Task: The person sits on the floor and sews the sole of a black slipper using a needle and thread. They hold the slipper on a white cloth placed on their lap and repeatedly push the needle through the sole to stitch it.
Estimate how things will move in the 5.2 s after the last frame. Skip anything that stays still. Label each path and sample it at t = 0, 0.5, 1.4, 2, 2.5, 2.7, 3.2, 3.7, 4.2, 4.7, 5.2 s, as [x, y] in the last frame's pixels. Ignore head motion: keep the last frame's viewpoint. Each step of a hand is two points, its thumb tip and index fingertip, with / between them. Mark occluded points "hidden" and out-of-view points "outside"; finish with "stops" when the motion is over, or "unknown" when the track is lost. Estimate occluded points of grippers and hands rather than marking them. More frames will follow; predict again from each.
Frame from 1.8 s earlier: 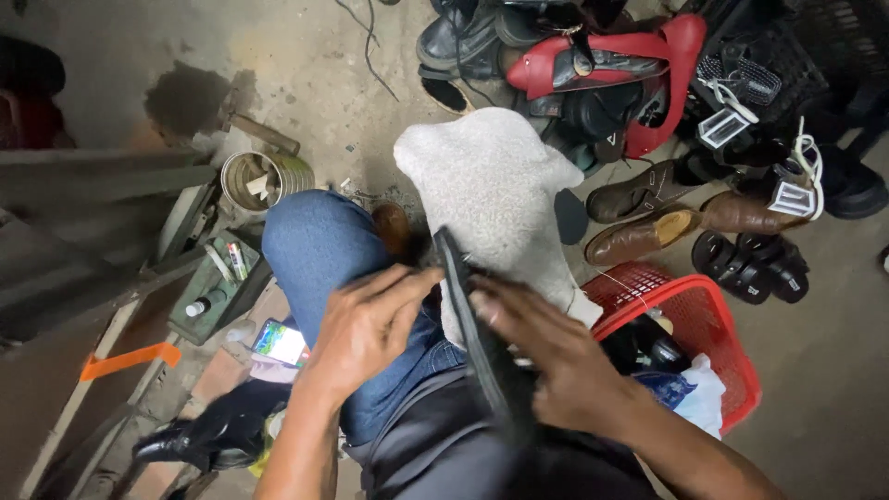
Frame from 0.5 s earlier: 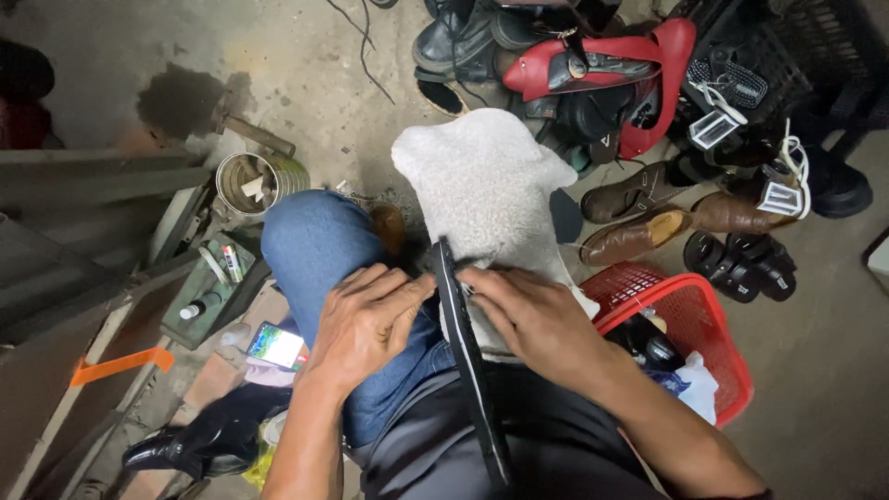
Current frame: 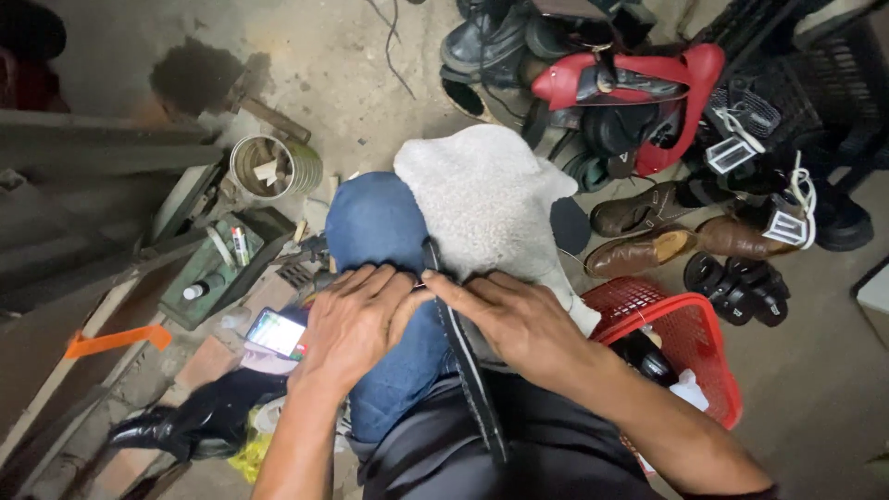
black slipper sole with white dashes: [465, 354] [449, 348] [503, 300] [495, 289] [508, 286] [516, 284] [526, 285] [529, 286] [502, 286] [440, 315] [440, 315]
sewing awl needle: [420, 285] [353, 309] [433, 286] [414, 283] [424, 275] [429, 268] [440, 266] [440, 261] [404, 290] [338, 324] [408, 276]
white thread: [421, 285] [392, 285] [443, 281] [437, 268] [426, 253] [438, 261] [445, 254] [449, 248] [434, 270] [544, 254] [414, 252]
left hand: [428, 290]/[409, 293] [399, 301]/[354, 307] [421, 269]/[422, 253] [432, 286]/[435, 278] [424, 262]/[410, 279] [426, 253]/[417, 262] [437, 257]/[433, 262] [440, 263]/[432, 258] [417, 294]/[422, 295] [356, 323]/[364, 324] [401, 268]/[403, 263]
right hand: [469, 301]/[421, 270] [490, 332]/[472, 311] [539, 351]/[532, 296] [522, 319]/[510, 288] [541, 314]/[534, 289] [558, 315]/[545, 296] [569, 308]/[558, 294] [569, 321]/[565, 283] [533, 327]/[531, 282] [642, 242]/[635, 212] [455, 260]/[450, 251]

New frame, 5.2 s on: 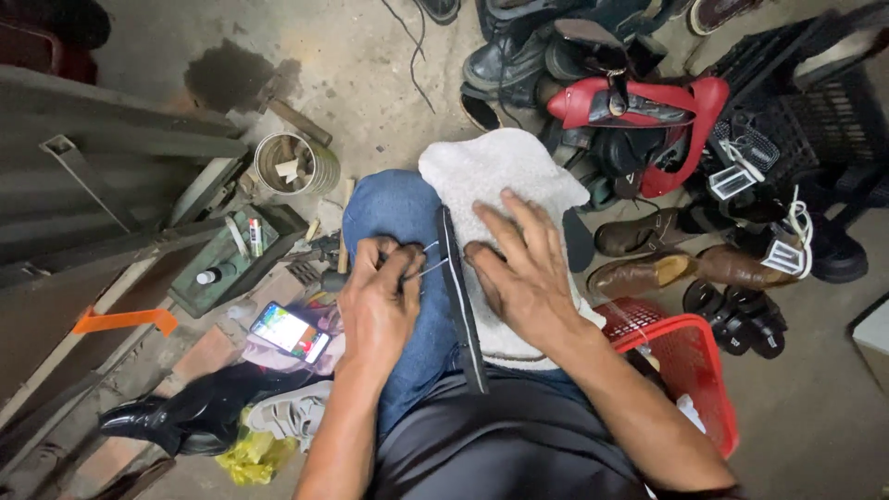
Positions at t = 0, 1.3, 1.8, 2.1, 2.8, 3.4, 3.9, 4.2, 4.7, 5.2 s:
black slipper sole with white dashes: [461, 299] [505, 283] [587, 259] [596, 260] [600, 259] [579, 300] [485, 342] [480, 355] [492, 364] [473, 330]
sewing awl needle: [424, 271] [459, 262] [439, 256] [483, 264] [500, 271] hidden hidden hidden hidden hidden
white thread: [432, 247] [462, 258] [453, 248] [484, 260] hidden hidden [643, 310] [635, 301] [622, 285] [610, 273]
left hand: [418, 263]/[420, 257] [451, 266]/[451, 257] [432, 276]/[435, 243] [466, 304]/[472, 273] [473, 311]/[492, 274] [463, 291]/[494, 261] [447, 297]/[464, 277] [452, 298]/[467, 279] [458, 290]/[475, 291] [427, 274]/[438, 279]
right hand: [471, 257]/[468, 247] [537, 361]/[542, 330] [592, 277]/[590, 293] [613, 288]/[620, 284] [614, 288]/[618, 290] [555, 323]/[558, 307] [540, 387]/[525, 313] [557, 291]/[571, 254] [530, 305]/[511, 294] [493, 295]/[461, 252]

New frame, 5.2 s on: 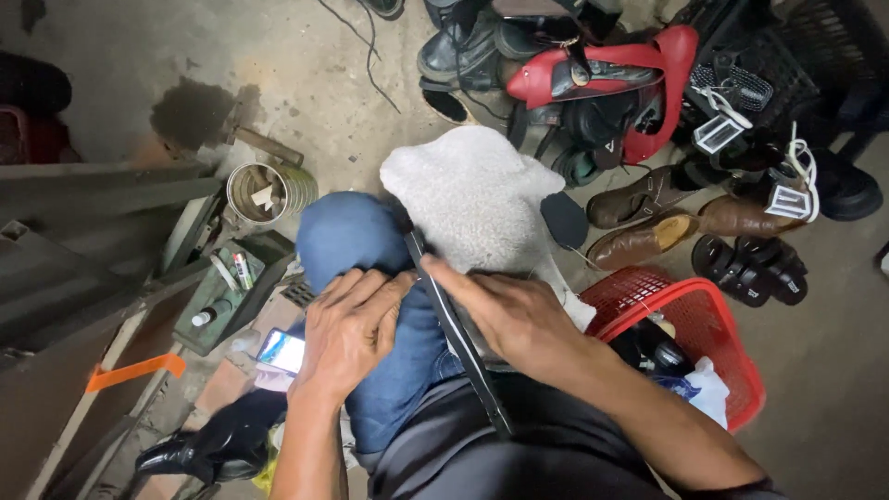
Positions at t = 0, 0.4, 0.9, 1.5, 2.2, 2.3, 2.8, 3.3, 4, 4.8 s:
black slipper sole with white dashes: [457, 333] [464, 334] [473, 329] [493, 296] [478, 290] [477, 287] [483, 288] [455, 311] [493, 277] [531, 273]
sewing awl needle: hidden [378, 303] [389, 303] [411, 285] [414, 277] [389, 293] [354, 306] [394, 298] [402, 309] [434, 264]
white thread: [583, 258] [397, 293] [410, 292] [420, 277] [430, 268] [416, 268] [402, 269] [538, 260] [423, 277] [443, 252]
left hand: [398, 286]/[413, 288] [423, 303]/[373, 310] [437, 301]/[380, 309] [404, 298]/[395, 297] [406, 284]/[411, 272] [404, 288]/[411, 273] [385, 293]/[387, 286] [420, 298]/[421, 300] [425, 301]/[420, 315] [439, 267]/[442, 251]
right hand: [468, 297]/[427, 259] [466, 306]/[420, 273] [506, 362]/[491, 316] [533, 343]/[528, 283] [510, 330]/[503, 277] [506, 325]/[499, 273] [502, 329]/[494, 268] [629, 255]/[632, 228] [509, 317]/[513, 313] [556, 314]/[541, 299]

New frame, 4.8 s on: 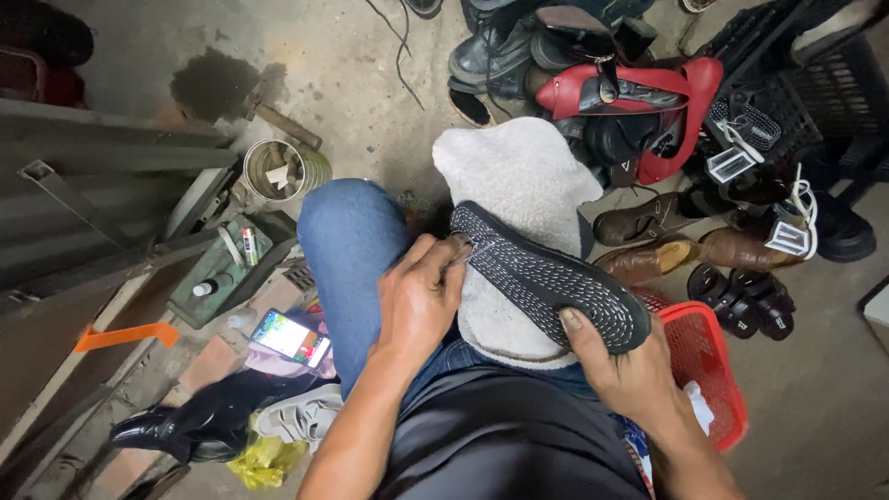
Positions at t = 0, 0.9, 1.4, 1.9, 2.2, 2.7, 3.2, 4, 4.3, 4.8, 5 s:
black slipper sole with white dashes: [549, 276] [539, 277] [550, 271] [556, 270] [556, 272] [505, 273] [497, 285] [497, 277] [539, 261] [570, 257] [571, 258]
sewing awl needle: [453, 258] [446, 262] [441, 271] [458, 296] [463, 257] [416, 293] [414, 322] [425, 314] [418, 310] [474, 267] [478, 266]
white thread: [463, 247] [457, 249] [461, 249] [478, 262] [473, 245] [442, 260] [599, 249] [457, 290] [450, 276] hidden hidden
left hand: [458, 262]/[462, 247] [454, 257]/[456, 241] [438, 277]/[439, 236] [466, 304]/[479, 288] [462, 256]/[455, 247] [439, 297]/[443, 302] [447, 310]/[452, 309] [462, 297]/[464, 302] [450, 297]/[450, 296] [462, 309]/[469, 273] [461, 311]/[471, 273]
right hand: [574, 318]/[558, 302] [557, 315]/[559, 317] [575, 308]/[572, 300] [583, 308]/[580, 304] [579, 310]/[577, 302] [522, 313]/[529, 314] [730, 247]/[713, 275] [544, 360]/[539, 324] [540, 293]/[556, 276] [592, 282]/[589, 268] [594, 282]/[589, 271]

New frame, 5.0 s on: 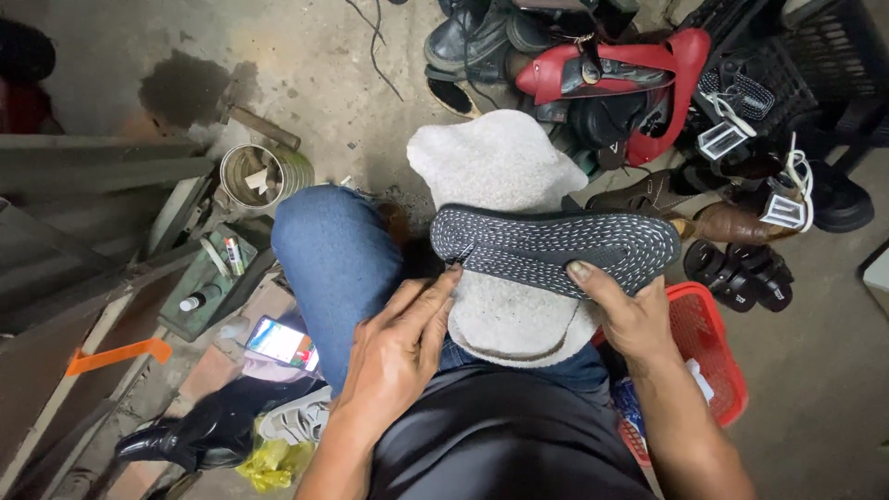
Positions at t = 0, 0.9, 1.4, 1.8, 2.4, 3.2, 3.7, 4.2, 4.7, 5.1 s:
black slipper sole with white dashes: [556, 250] [555, 260] [560, 259] [560, 260] [504, 299] [436, 363] [453, 353] [455, 321] [456, 311] [452, 304]
sewing awl needle: [460, 264] hidden hidden hidden hidden hidden hidden [423, 277] [339, 306] [368, 309]
white thread: hidden hidden hidden hidden hidden hidden hidden [425, 277] [389, 278] [406, 259]
left hand: [445, 310]/[453, 271] [427, 315]/[450, 273] [428, 314]/[450, 271] [429, 312]/[452, 273] [431, 289]/[458, 264] [403, 319]/[416, 302] [401, 295]/[425, 296] [423, 280]/[411, 291] [387, 304]/[346, 307] [392, 300]/[385, 287]
right hand: [581, 273]/[576, 261] [568, 286]/[563, 291] [569, 288]/[567, 294] [570, 287]/[566, 293] [508, 333]/[515, 284] [470, 312]/[466, 279] [470, 295]/[451, 284] [469, 287]/[423, 261] [482, 294]/[461, 280] [485, 405]/[486, 268]

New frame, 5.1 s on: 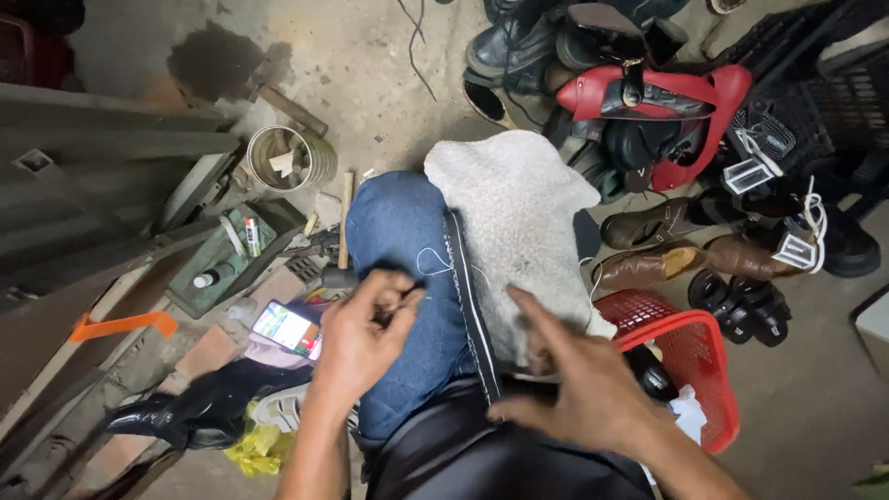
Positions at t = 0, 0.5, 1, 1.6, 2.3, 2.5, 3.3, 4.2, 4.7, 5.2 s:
black slipper sole with white dashes: [472, 312] [502, 298] [530, 309] [506, 258] [516, 281] [514, 277] [448, 254] [464, 262] [464, 262] [482, 242]
sewing awl needle: [389, 308] [462, 308] [462, 267] [433, 311] [450, 319] [451, 318] [422, 298] [421, 305] [440, 298] [444, 294]
white thread: [433, 261] [461, 277] [467, 259] [446, 257] [466, 270] [469, 270] [412, 243] [434, 282] [517, 292] hidden
left hand: [414, 302]/[409, 288] [457, 290]/[445, 304] [459, 276]/[462, 262] [457, 322]/[443, 313] [472, 334]/[473, 319] [474, 333]/[477, 318] [441, 290]/[453, 286] [445, 302]/[448, 300] [452, 295]/[453, 298] [459, 288]/[463, 281]
right hand: [497, 418]/[511, 280] [529, 368]/[526, 296] [574, 388]/[562, 308] [541, 335]/[536, 257] [542, 347]/[543, 270] [539, 351]/[541, 272] [462, 288]/[455, 246] [621, 287]/[584, 289] [508, 352]/[518, 292] [484, 284]/[504, 277]

